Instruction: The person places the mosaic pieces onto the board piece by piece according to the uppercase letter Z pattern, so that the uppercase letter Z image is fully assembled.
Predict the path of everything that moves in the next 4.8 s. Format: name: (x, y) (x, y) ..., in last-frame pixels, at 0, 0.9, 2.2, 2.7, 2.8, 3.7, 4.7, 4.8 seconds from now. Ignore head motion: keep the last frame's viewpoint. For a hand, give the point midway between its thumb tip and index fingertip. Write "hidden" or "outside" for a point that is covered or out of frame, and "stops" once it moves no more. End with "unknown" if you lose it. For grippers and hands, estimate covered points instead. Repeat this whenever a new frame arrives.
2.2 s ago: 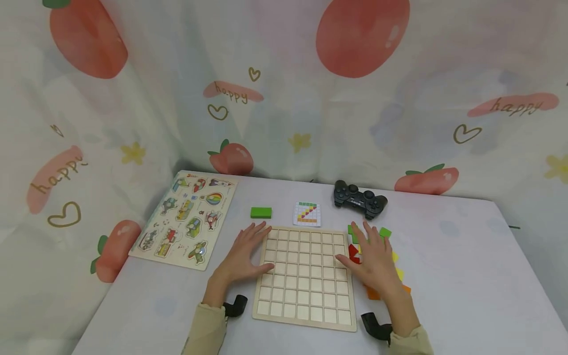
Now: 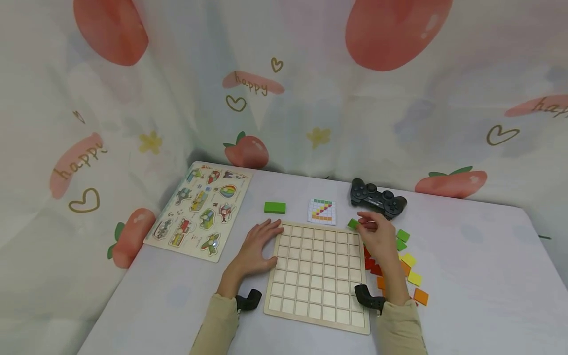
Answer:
green square tile: (353, 224) (297, 231) stops
green square tile: (371, 241) (371, 241) (368, 241) (371, 240) (371, 240) (318, 233) (307, 232) (308, 233)
right hand: (367, 221) (309, 225) (378, 235) (378, 236) (381, 234) (328, 227) (318, 225) (326, 223)

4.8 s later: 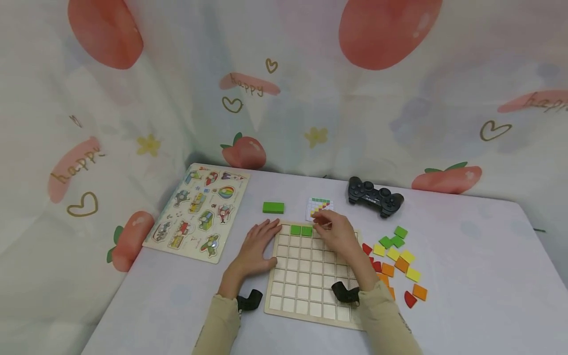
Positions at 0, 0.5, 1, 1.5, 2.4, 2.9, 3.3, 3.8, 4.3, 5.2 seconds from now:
green square tile: (398, 242) (398, 242) (398, 242) (396, 242) (398, 237) (382, 227) (346, 226) (320, 231) stops
right hand: (324, 222) (397, 221) (411, 231) (409, 237) (405, 232) (392, 222) (359, 224) (333, 231) (327, 231) (332, 227)

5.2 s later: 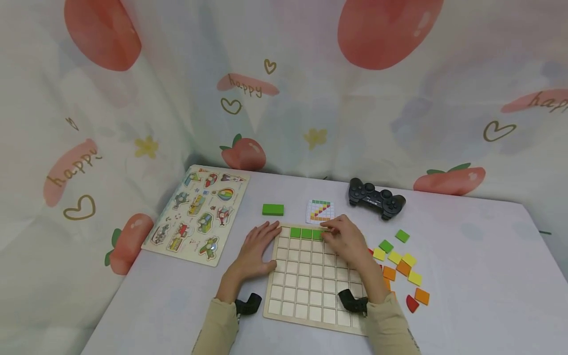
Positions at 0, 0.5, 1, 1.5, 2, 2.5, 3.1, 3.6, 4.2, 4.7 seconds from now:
green square tile: (402, 236) (403, 234) (389, 233) (336, 235) (329, 236) stops
green square tile: (386, 246) (386, 246) (386, 246) (386, 246) (386, 246) (386, 246) (387, 243) (387, 241) (372, 235) (343, 236)
right hand: (332, 230) (407, 232) (395, 230) (343, 232) (338, 235) (339, 234) (370, 228) (396, 235) (378, 230) (351, 234)

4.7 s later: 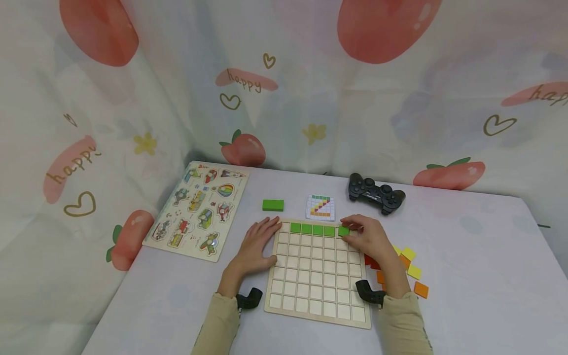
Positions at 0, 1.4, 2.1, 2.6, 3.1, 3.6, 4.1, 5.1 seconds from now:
yellow square tile: hidden (378, 247) (352, 237) (329, 242) stops
yellow square tile: (394, 252) (394, 252) (394, 252) (394, 252) (394, 252) (394, 252) (395, 250) (346, 241)
right hand: (351, 229) (384, 243) (360, 235) (337, 242) (343, 237) (391, 234) (402, 249) (355, 242)

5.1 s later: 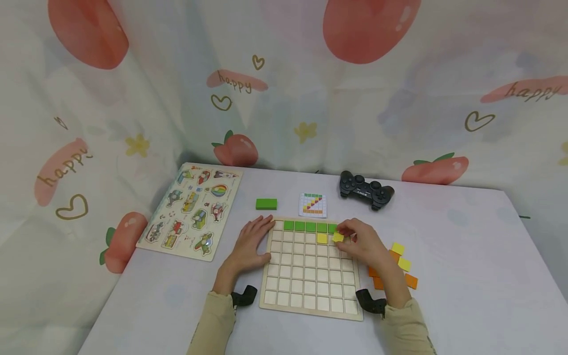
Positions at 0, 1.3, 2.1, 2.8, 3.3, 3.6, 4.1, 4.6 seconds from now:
yellow square tile: (338, 237) (310, 248) stops
yellow square tile: (398, 248) (398, 248) (398, 248) (393, 238) (338, 239) (308, 251) (299, 258) (299, 259)
right hand: (346, 237) (338, 236) (407, 240) (401, 236) (346, 238) (318, 251) (307, 259) (311, 254)

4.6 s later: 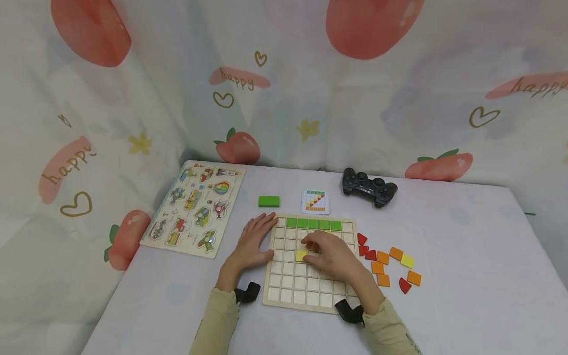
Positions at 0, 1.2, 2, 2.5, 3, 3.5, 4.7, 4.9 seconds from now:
yellow square tile: (407, 260) (410, 257) (410, 246) (400, 239) (381, 234) (301, 257) (288, 268) (288, 268)
right hand: (314, 251) (417, 259) (416, 246) (406, 238) (387, 234) (310, 257) (328, 242) (359, 232)

